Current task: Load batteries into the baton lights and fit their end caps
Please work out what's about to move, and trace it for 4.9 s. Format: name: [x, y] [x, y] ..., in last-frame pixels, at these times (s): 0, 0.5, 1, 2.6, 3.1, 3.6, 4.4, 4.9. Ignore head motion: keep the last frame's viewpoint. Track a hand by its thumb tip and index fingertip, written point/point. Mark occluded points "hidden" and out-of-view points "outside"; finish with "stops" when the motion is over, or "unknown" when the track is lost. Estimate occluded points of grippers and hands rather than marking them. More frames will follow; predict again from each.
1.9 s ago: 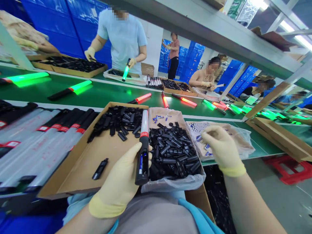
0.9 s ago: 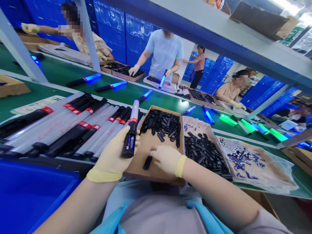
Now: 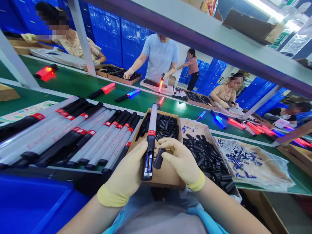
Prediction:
baton light with red band: [151, 141] [156, 138] [156, 141] [183, 109] stops
baton light with red band: hidden hidden hidden hidden hidden hidden [204, 144] [196, 140]
black battery cover: [159, 158] [154, 163] [155, 161] hidden hidden hidden hidden hidden
small blue battery: hidden hidden hidden hidden hidden hidden [218, 171] [207, 168]
left hand: [150, 143]/[157, 139] [155, 140]/[161, 134] [162, 140]/[164, 132] unknown
right hand: [162, 155]/[161, 148] [159, 158]/[157, 150] [161, 153]/[162, 143] [198, 127]/[196, 123] [247, 164]/[246, 164] [235, 156]/[237, 155] [226, 177]/[225, 177] [212, 174]/[212, 179]

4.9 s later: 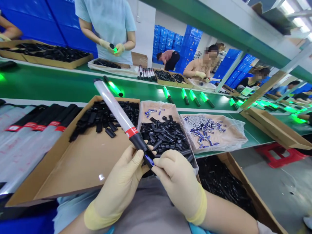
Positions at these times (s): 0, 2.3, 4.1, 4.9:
baton light with red band: [130, 131] hidden [12, 153] [21, 147]
small blue battery: [149, 160] hidden outside [6, 181]
small blue battery: hidden hidden [10, 183] [17, 179]
right hand: [154, 165]/[154, 171] [200, 136]/[201, 136] [102, 152]/[99, 149] [114, 133]/[114, 132]

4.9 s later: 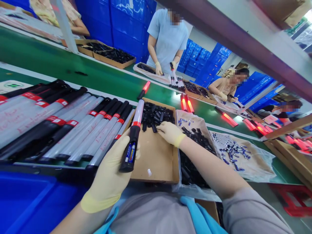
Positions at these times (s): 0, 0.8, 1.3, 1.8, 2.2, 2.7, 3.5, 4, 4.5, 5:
baton light with red band: [135, 132] [128, 129] [135, 130] [139, 131] [127, 130] [131, 132] [167, 142] [162, 130] [170, 96] [179, 101]
black battery cover: hidden [158, 134] [155, 134] [155, 134] [155, 134] [152, 131] [161, 174] [155, 165] hidden hidden
small blue battery: [128, 153] [122, 151] [127, 150] [128, 151] [117, 153] [125, 154] hidden hidden hidden hidden
small blue battery: [132, 154] [126, 152] [131, 151] [132, 152] [122, 153] [129, 154] hidden hidden hidden hidden
left hand: [137, 148]/[136, 136] [125, 138]/[128, 132] [130, 137]/[134, 130] [130, 135]/[133, 130] [121, 136]/[126, 130] [128, 139]/[134, 133] [161, 151]/[166, 141] [161, 146]/[164, 148] [119, 130]/[136, 125] [144, 123]/[147, 120]
right hand: [160, 132]/[159, 132] [163, 134]/[160, 134] [193, 152]/[188, 148] [204, 142]/[200, 139] [167, 134]/[164, 134] [154, 135]/[149, 134] [161, 161]/[155, 166] [161, 175]/[156, 171] [167, 111]/[161, 109] [161, 109]/[162, 107]

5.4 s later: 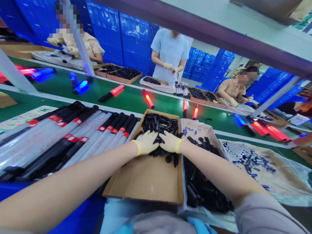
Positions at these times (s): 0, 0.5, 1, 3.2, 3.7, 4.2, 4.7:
baton light with red band: hidden hidden hidden [55, 131] [137, 128] [180, 142] [187, 165]
pile of black plastic covers: [158, 136] [150, 163] [150, 162] [153, 167] stops
left hand: [159, 145]/[158, 134] [157, 132]/[157, 126] unknown
right hand: [160, 143]/[159, 133] [164, 127]/[166, 122] [161, 130]/[162, 129] [181, 181]/[173, 169] [217, 166]/[220, 141] [193, 183]/[191, 160] [246, 168]/[247, 169]

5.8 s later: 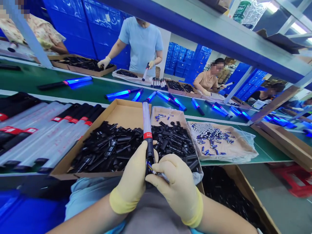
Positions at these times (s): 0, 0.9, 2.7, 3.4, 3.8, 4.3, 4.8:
baton light with red band: [148, 142] [156, 139] [140, 134] [74, 125] [63, 132] [71, 127] [69, 124]
small blue battery: [153, 170] [152, 162] [142, 156] [80, 146] [66, 154] [75, 148] [74, 147]
small blue battery: hidden hidden [145, 154] [85, 145] [72, 152] [80, 146] [80, 146]
left hand: [153, 143]/[159, 144] [158, 142]/[162, 144] [143, 154]/[141, 140] [83, 138]/[81, 133] [68, 139]/[70, 138] [73, 134]/[77, 133] [70, 132]/[76, 131]
right hand: [148, 177]/[152, 173] [203, 147]/[204, 146] [145, 148]/[150, 147] [127, 136]/[122, 133] [125, 145]/[126, 144] [143, 143]/[142, 143] [119, 147]/[117, 147]

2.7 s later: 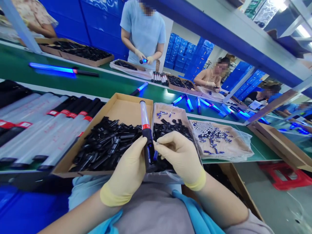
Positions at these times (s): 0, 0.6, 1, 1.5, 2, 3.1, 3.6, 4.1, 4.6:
baton light with red band: [147, 133] [77, 122] [65, 129] [73, 123] [72, 121] [75, 119] [87, 124] [90, 123] [96, 121]
small blue battery: [149, 155] [84, 144] [70, 152] [78, 146] [78, 145] [79, 145] [87, 149] [90, 147] [97, 144]
small blue battery: [156, 155] [90, 143] [76, 150] [84, 144] [84, 144] [84, 143] [92, 149] [95, 146] [101, 143]
left hand: [150, 154]/[148, 139] [87, 136]/[85, 131] [71, 136]/[73, 135] [75, 131]/[80, 130] [73, 129]/[80, 128] [76, 129]/[85, 128] [85, 132]/[92, 133] [89, 130]/[95, 132] [95, 127]/[102, 128]
right hand: [156, 149]/[160, 148] [132, 134]/[127, 131] [128, 142]/[128, 141] [148, 142]/[148, 142] [123, 144]/[120, 144] [160, 132]/[154, 128] [126, 148]/[125, 146] [118, 138]/[122, 136] [148, 137]/[145, 138]

